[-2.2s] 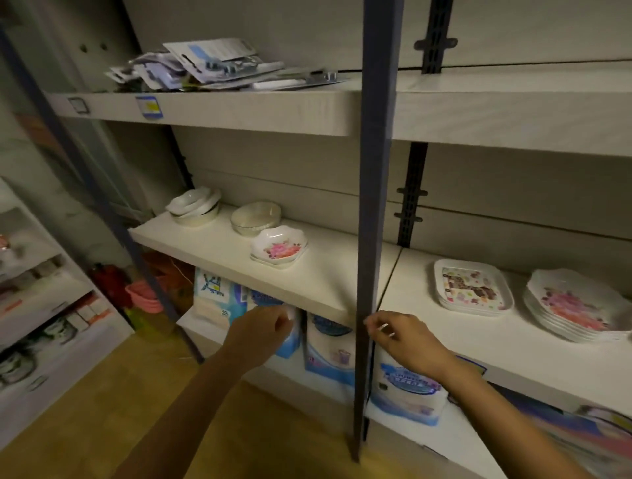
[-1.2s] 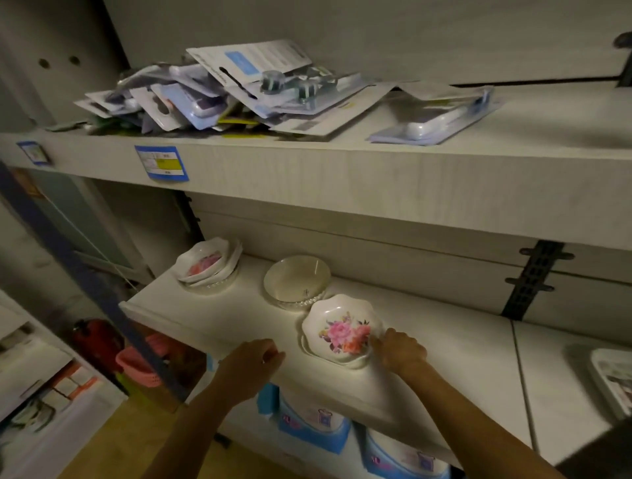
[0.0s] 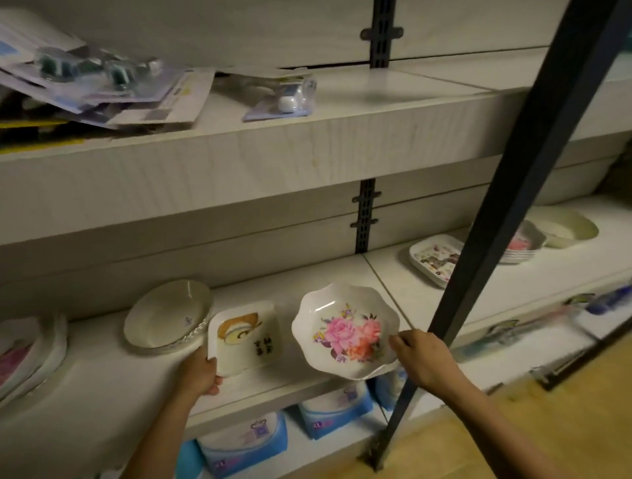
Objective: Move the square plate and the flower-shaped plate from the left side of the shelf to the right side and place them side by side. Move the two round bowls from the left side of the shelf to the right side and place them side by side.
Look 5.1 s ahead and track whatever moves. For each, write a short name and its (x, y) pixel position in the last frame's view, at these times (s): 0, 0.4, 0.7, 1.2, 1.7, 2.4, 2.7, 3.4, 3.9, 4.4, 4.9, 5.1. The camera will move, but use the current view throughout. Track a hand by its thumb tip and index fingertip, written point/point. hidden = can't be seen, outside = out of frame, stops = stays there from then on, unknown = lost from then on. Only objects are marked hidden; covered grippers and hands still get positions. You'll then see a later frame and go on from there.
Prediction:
flower-shaped plate with pink roses: (346, 331) (374, 369) (443, 398) (601, 385) (626, 318) (573, 232) (543, 223) (503, 233) (499, 230) stops
square plate with orange cartoon and Chinese characters: (245, 338) (243, 345) (293, 374) (462, 405) (505, 319) (437, 257) stops
left hand: (211, 359)/(215, 354) (201, 365)/(206, 371) (255, 401)/(266, 409) (467, 448)/(475, 452) (512, 337)/(526, 345) (439, 262)/(433, 265) (446, 267)/(428, 271) (469, 261)/(458, 264) (498, 277)/(511, 284) (493, 364)/(483, 391) (355, 469)/outside (262, 461)/(256, 478)
right hand: (388, 331)/(391, 354) (428, 366)/(431, 395) (506, 391)/(517, 423) outside outside (617, 231)/outside (587, 219)/(590, 238) (548, 214)/(547, 219) (558, 233)/(547, 238) (536, 306)/(508, 303) (434, 380)/(404, 361) (369, 371)/(348, 355)

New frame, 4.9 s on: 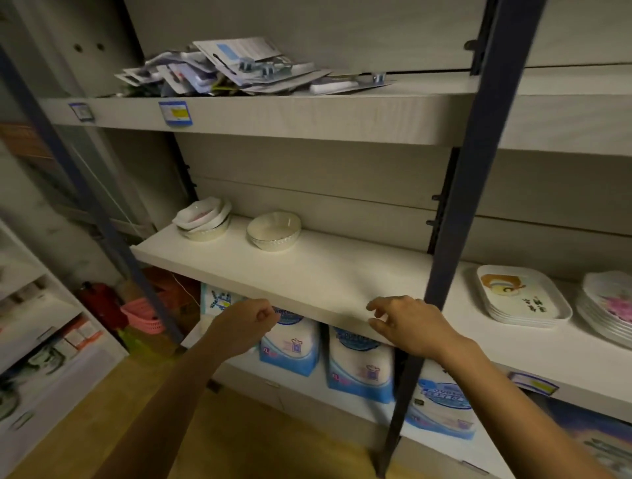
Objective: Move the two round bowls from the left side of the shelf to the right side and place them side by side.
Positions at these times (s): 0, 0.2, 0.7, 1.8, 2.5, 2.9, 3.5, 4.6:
round cream bowl with thin dark rim: (274, 228) (274, 228) (274, 228) (280, 212) (313, 243) (313, 261) (387, 344) outside
round cream bowl with thin dark rim: hidden hidden hidden (249, 220) (266, 222) (264, 222) (319, 278) (566, 348)
left hand: (280, 312)/(270, 323) (250, 288)/(246, 298) (233, 238)/(231, 247) (239, 227)/(234, 238) (248, 225)/(243, 225) (242, 220)/(241, 226) (282, 263)/(286, 272) (529, 328)/(539, 343)
right hand: (364, 314)/(361, 299) (334, 291)/(333, 281) (295, 236)/(304, 245) (299, 213)/(291, 222) (332, 258)/(321, 265) (330, 282)/(320, 287) (422, 392)/(404, 398) outside

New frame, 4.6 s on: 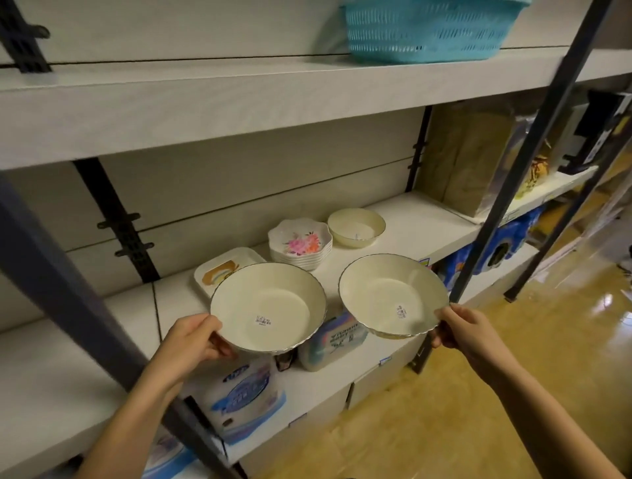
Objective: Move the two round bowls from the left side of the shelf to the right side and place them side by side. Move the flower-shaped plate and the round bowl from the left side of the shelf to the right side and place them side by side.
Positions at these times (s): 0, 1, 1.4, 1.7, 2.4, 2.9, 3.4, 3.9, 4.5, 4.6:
round cream bowl with thin dark rim: (393, 295) (370, 207) (371, 212) (385, 210) hidden hidden hidden hidden hidden hidden
round cream bowl with thin dark rim: (268, 307) (320, 219) (334, 218) (350, 213) (352, 222) stops
left hand: (222, 321)/(236, 328) (304, 231)/(316, 233) (324, 229)/(336, 229) (342, 223)/(352, 223) (355, 224)/(361, 231) (341, 245)/(341, 258) (291, 314)/(293, 325) outside outside outside
right hand: (435, 310)/(425, 322) (387, 215)/(386, 220) (384, 221)/(392, 230) (405, 220)/(405, 230) (419, 220)/(417, 229) (395, 229)/(390, 237) (352, 265)/(346, 274) (263, 372)/(254, 381) outside outside

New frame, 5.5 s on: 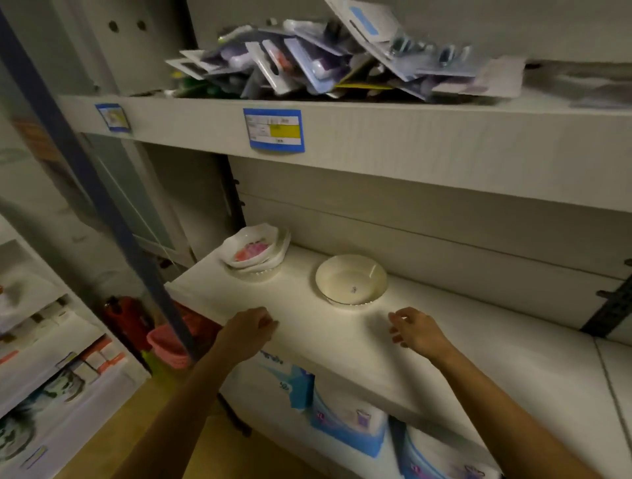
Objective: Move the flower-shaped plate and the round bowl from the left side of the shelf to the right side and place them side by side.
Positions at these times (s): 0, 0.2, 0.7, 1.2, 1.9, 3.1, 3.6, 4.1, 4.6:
round cream bowl with thin dark rim: (352, 281) (352, 280) (356, 290) (384, 323) (458, 382) hidden hidden outside outside
flower-shaped plate with pink roses: (249, 246) (249, 246) (249, 246) (253, 245) (305, 264) outside outside outside outside
left hand: (275, 320)/(269, 331) (228, 302)/(220, 313) (209, 268)/(209, 284) (236, 258)/(232, 268) (268, 276)/(266, 285) outside outside outside outside
right hand: (388, 311)/(392, 314) (363, 293)/(375, 302) (363, 300)/(357, 313) (398, 346)/(399, 349) (504, 432)/(497, 425) unknown

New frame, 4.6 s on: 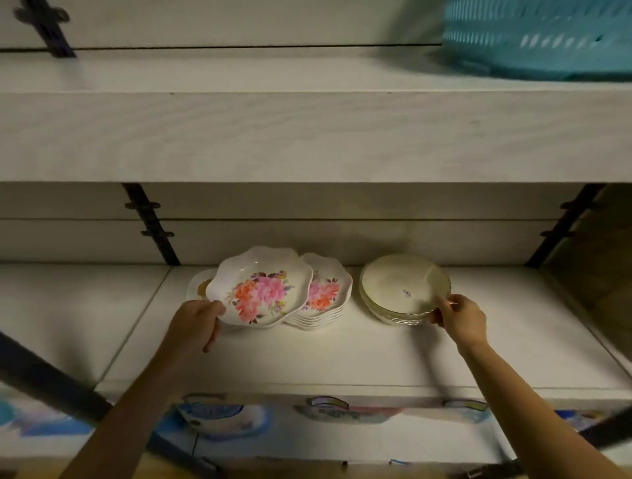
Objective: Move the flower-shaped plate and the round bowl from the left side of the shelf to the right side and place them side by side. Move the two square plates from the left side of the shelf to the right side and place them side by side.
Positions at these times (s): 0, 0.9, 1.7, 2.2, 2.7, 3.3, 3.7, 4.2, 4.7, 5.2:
flower-shaped plate with pink roses: (260, 287) (310, 283) stops
left hand: (221, 306)/(218, 329) (277, 287)/(269, 308) (23, 420)/(22, 442) outside outside outside outside outside outside outside
right hand: (436, 296)/(436, 300) (443, 295)/(436, 289) (200, 344)/(189, 343) outside outside outside outside outside outside outside

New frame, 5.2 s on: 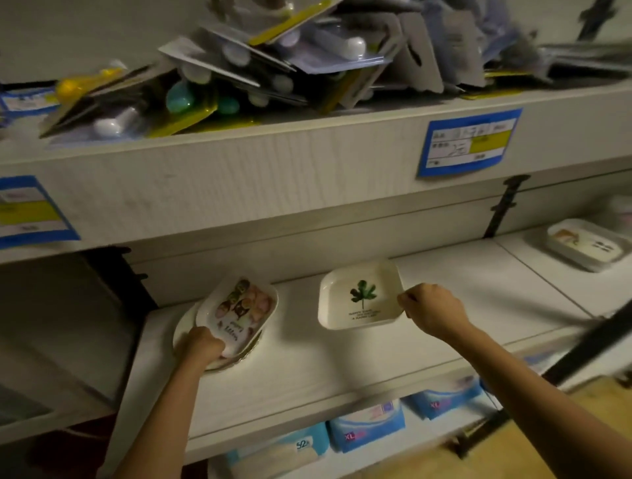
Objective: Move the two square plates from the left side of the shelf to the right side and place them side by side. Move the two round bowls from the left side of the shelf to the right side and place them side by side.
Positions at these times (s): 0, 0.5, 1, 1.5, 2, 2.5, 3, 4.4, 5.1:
square plate with green leaf print: (361, 294) (424, 302) outside outside outside outside (607, 234) hidden hidden
square plate with Happy Easter owl print: (237, 312) (289, 299) (513, 351) outside outside outside outside (610, 236) (610, 236)
left hand: (218, 345)/(206, 342) (256, 315)/(261, 315) (506, 366)/(512, 371) outside outside outside outside outside outside
right hand: (403, 291)/(408, 309) (477, 310)/(481, 337) outside outside outside outside outside outside outside

